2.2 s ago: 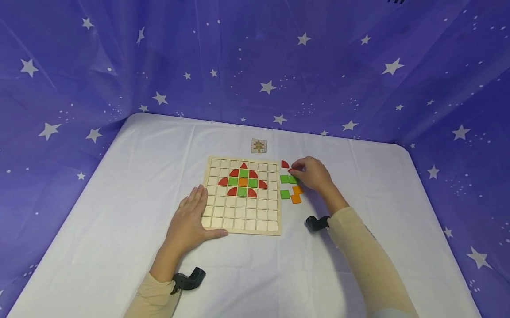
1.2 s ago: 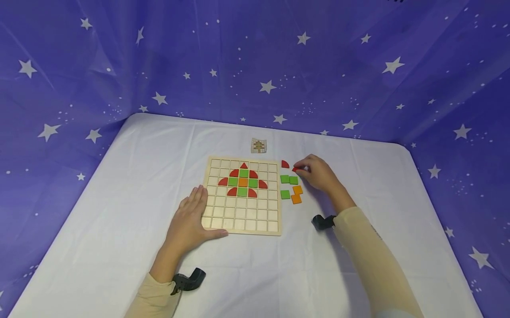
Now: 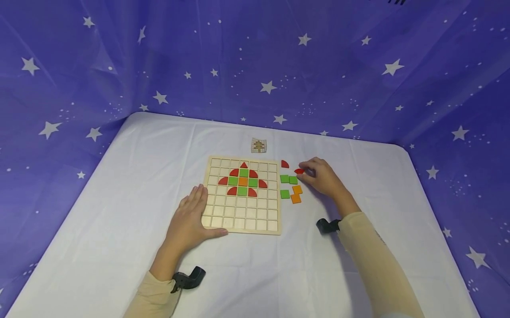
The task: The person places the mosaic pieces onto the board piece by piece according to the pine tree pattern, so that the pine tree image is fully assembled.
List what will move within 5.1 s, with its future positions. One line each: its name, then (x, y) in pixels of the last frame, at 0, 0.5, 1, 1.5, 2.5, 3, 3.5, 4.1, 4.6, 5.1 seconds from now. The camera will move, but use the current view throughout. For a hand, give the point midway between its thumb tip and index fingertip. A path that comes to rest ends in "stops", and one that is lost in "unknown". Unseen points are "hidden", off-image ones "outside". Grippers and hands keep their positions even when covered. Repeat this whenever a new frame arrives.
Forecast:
red quarter-circle tile: (299, 171) (299, 172) (297, 174) (298, 175) (284, 175) (237, 203) (221, 205) (217, 208) (218, 204) (219, 201)
right hand: (297, 173) (298, 173) (297, 174) (296, 175) (280, 178) (234, 205) (218, 208) (213, 208) (215, 204) (215, 202)

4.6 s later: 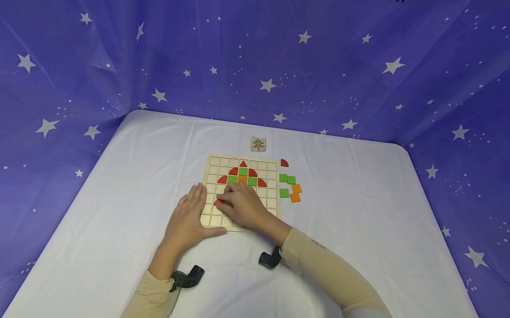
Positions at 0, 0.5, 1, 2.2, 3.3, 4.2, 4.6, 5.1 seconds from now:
right hand: (214, 203) (215, 201) (215, 203) (214, 201) (219, 198) (215, 201) (216, 199) (241, 194)

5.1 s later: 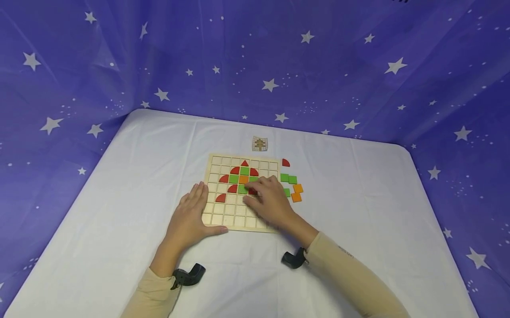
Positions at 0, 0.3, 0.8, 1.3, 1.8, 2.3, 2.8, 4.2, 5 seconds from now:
green square tile: (287, 192) (287, 192) (287, 195) (288, 196) (276, 190) (243, 199) (230, 201) stops
right hand: (242, 193) (271, 191) (284, 197) (284, 198) (271, 192) (237, 201) (224, 203) (226, 201) (253, 193)

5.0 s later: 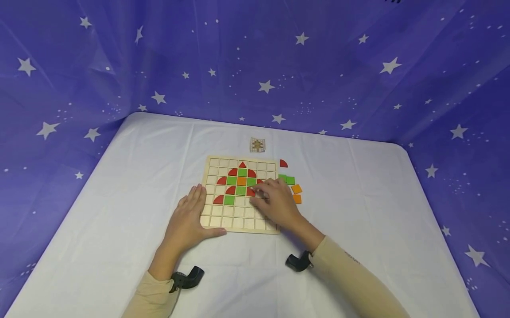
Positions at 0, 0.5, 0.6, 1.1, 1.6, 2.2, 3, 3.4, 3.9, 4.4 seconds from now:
orange square tile: (297, 200) (297, 200) (299, 200) (302, 199) (301, 201) (295, 198) (250, 201) (241, 204) stops
right hand: (251, 194) (297, 190) (298, 191) (298, 199) (299, 204) (292, 202) (245, 204) (237, 208) stops

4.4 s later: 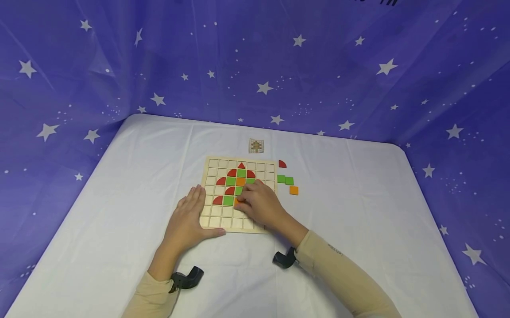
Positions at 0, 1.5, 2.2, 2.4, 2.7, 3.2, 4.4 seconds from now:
green square tile: (289, 180) (289, 180) (290, 182) (290, 184) (289, 184) (281, 184) (249, 202)
right hand: (234, 206) (293, 185) (289, 183) (289, 184) (287, 186) (279, 187) (246, 206)

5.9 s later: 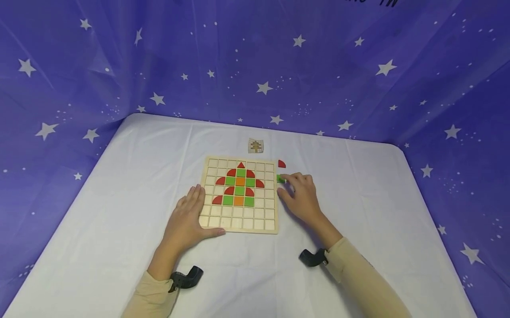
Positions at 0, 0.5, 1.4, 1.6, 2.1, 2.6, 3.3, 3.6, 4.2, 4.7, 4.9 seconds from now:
red quarter-circle tile: (281, 163) (281, 163) (281, 163) (281, 163) (281, 164) (281, 164) (284, 170) (276, 181) (263, 202) stops
right hand: (278, 183) (286, 168) (282, 166) (282, 168) (282, 166) (278, 164) (280, 171) (272, 182) (258, 205) stops

